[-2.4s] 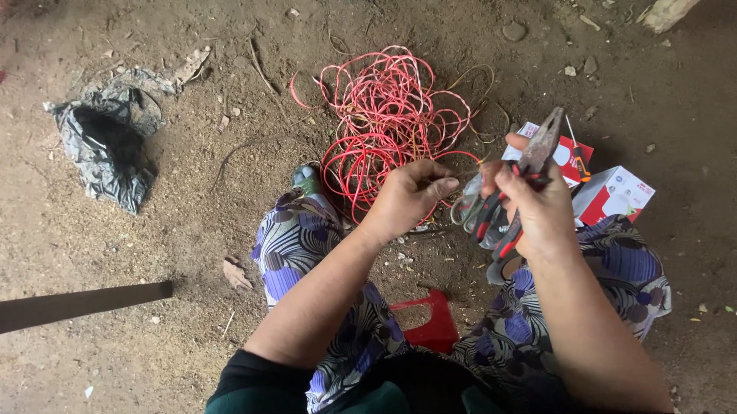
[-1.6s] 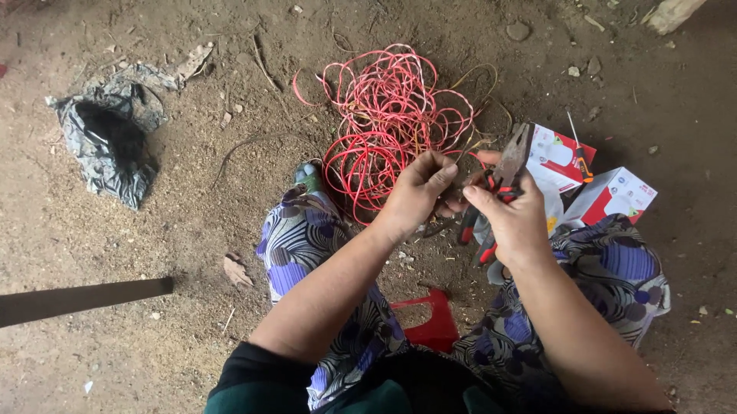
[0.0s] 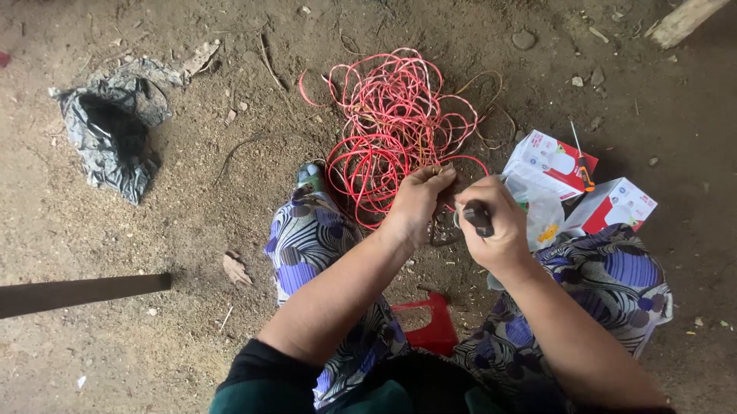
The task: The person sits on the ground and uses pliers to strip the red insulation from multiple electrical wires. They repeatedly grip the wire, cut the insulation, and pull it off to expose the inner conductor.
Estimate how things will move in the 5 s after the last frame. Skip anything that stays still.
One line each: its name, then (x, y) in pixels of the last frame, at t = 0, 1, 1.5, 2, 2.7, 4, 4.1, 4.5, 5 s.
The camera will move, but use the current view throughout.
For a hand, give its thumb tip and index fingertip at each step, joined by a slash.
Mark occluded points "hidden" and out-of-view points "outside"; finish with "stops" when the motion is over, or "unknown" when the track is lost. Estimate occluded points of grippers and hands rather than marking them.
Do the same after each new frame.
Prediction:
pliers with red and black handles: (478, 216) (545, 189) (532, 187) (535, 195) (520, 192) (478, 213) (477, 210) (462, 210) (454, 198)
long dark brown wire: hidden hidden hidden (181, 318) (164, 358) (436, 206) (436, 206) (430, 206) (426, 202)
short brown wire piece: (449, 207) (497, 175) (480, 176) (487, 181) (470, 186) hidden hidden hidden hidden
left hand: (454, 168)/(457, 171) (515, 376)/(547, 371) unknown
right hand: (459, 198)/(457, 199) (528, 170)/(548, 153) (518, 173)/(538, 157) (523, 174)/(541, 159) (504, 178)/(520, 162) (454, 199)/(453, 191) (451, 197)/(449, 189) (439, 202)/(435, 190) (437, 210)/(441, 189)

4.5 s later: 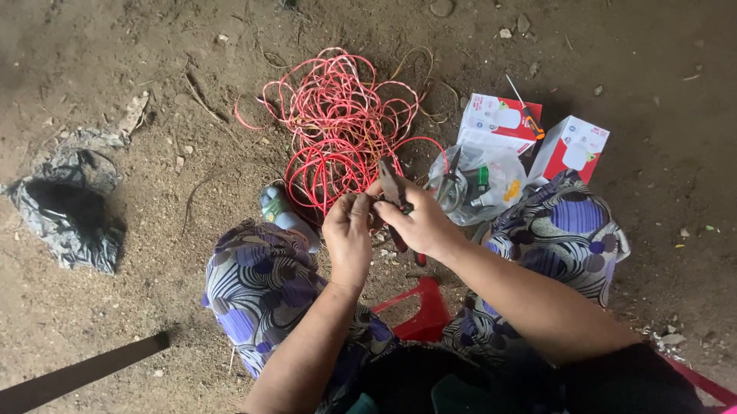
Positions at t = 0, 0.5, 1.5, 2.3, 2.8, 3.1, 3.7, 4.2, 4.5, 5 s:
pliers with red and black handles: (397, 205) (386, 196) (404, 198) (392, 208) (396, 209) (396, 218) (386, 207) (383, 211) stops
long dark brown wire: (366, 209) (362, 207) (363, 213) (359, 207) (363, 207) (367, 208) (365, 272) (377, 259) (377, 268) (373, 270)
left hand: (361, 195)/(372, 205) (360, 191)/(369, 202) (369, 203)/(369, 207) (360, 211)/(359, 211) (362, 211)/(353, 196) (363, 206)/(357, 200) (351, 198)/(357, 207) (358, 199)/(354, 196) (374, 203)/(368, 199) (373, 196)/(359, 192)
right hand: (373, 204)/(367, 193) (372, 213)/(372, 190) (378, 199)/(373, 184) (383, 227)/(379, 194) (382, 224)/(380, 205) (379, 227)/(376, 218) (386, 201)/(385, 159) (369, 228)/(363, 205) (374, 226)/(366, 219) (374, 232)/(372, 190)

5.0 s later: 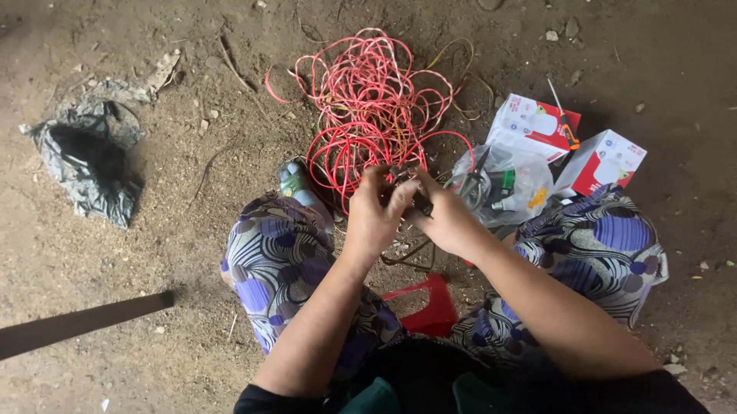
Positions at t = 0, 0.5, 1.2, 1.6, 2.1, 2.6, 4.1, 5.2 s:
pliers with red and black handles: (421, 202) (408, 207) (416, 201) (415, 198) (411, 193) (413, 190) (419, 193) (434, 201)
long dark brown wire: (401, 255) (374, 240) (380, 244) (387, 243) (384, 249) (372, 248) (378, 239) hidden
left hand: (414, 180)/(396, 175) (373, 170)/(364, 160) (390, 180)/(386, 174) (391, 177)/(380, 172) (383, 173)/(389, 179) (381, 174)/(390, 185) (363, 171)/(391, 201) (179, 298)/(255, 286)
right hand: (407, 217)/(409, 175) (414, 241)/(414, 236) (422, 235)/(415, 225) (417, 234)/(411, 225) (417, 225)/(400, 208) (419, 220)/(402, 194) (429, 237)/(418, 226) (433, 220)/(416, 188)

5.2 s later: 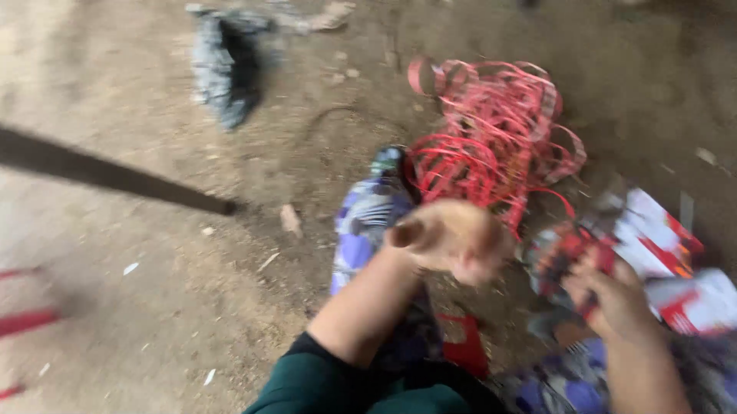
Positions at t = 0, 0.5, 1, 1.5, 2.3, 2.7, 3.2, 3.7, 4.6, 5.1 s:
pliers with red and black handles: (578, 259) (603, 253) (590, 267) outside (719, 282) (700, 292) (691, 275) (670, 242) (648, 253) (672, 268)
short brown wire piece: hidden (572, 221) (540, 237) (496, 160) (508, 194) (453, 261) stops
left hand: (398, 232)/(464, 258) (552, 228)/(543, 186) (603, 297)/(570, 244) (562, 162)/(536, 158) (589, 205)/(586, 215) (490, 174)/(483, 179) (460, 163)/(519, 170) (475, 126)/(471, 131) (600, 52)/(593, 69) (612, 166)/(622, 165)
right hand: (568, 275)/(562, 237) (589, 292)/(565, 235) (578, 309)/(575, 290) (704, 313)/(711, 276) (695, 324)/(675, 257) (684, 319)/(670, 260) (679, 302)/(654, 256) (657, 272)/(637, 235) (635, 275)/(617, 242) (632, 300)/(634, 262)

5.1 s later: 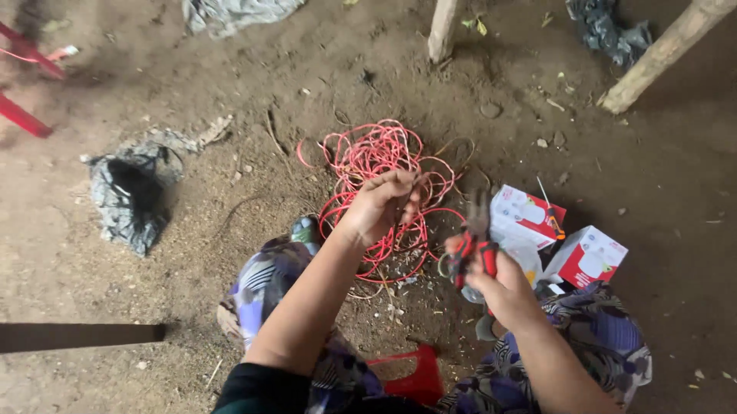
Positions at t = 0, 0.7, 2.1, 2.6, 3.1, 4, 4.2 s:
pliers with red and black handles: (476, 239) (439, 243) (424, 244) (451, 247) (447, 246) stops
long dark brown wire: (412, 190) (404, 213) (397, 229) (412, 222) (403, 215) (388, 204) (385, 201)
left hand: (408, 183)/(417, 180) (408, 203)/(404, 205) (399, 197)/(403, 205) (420, 222)/(425, 217) (406, 214)/(408, 206) (391, 202)/(391, 192) (383, 198)/(388, 190)
right hand: (462, 274)/(454, 244) (448, 287)/(442, 260) (438, 266)/(429, 226) (447, 278)/(453, 273) (452, 265)/(450, 223) stops

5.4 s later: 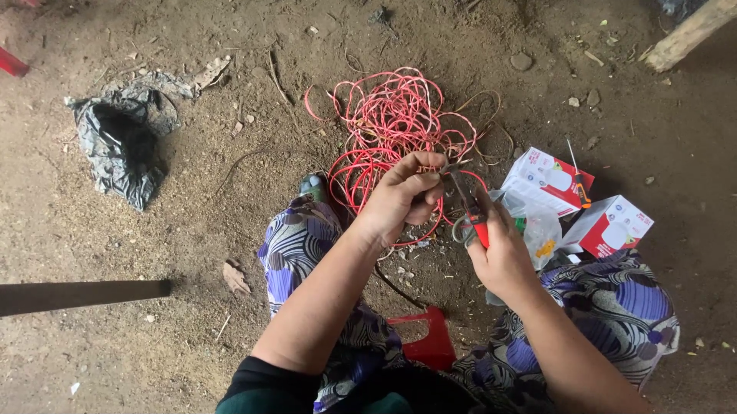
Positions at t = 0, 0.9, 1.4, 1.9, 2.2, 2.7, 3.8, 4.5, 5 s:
long dark brown wire: (426, 190) (428, 180) (434, 181) (441, 180) stops
left hand: (435, 177)/(441, 160) (433, 174)/(439, 164) (440, 177)/(444, 167) (443, 186)/(448, 176) (447, 189)/(454, 178) (442, 185)/(449, 171) (443, 188)/(446, 176) (450, 189)/(447, 179) (451, 193)/(447, 184)
right hand: (477, 235)/(481, 188) (473, 234)/(472, 194) (473, 236)/(477, 193) (477, 237)/(481, 192) (482, 233)/(487, 188) (481, 233)/(487, 190) (486, 226)/(499, 179) (476, 231)/(484, 187) (476, 230)/(484, 185)

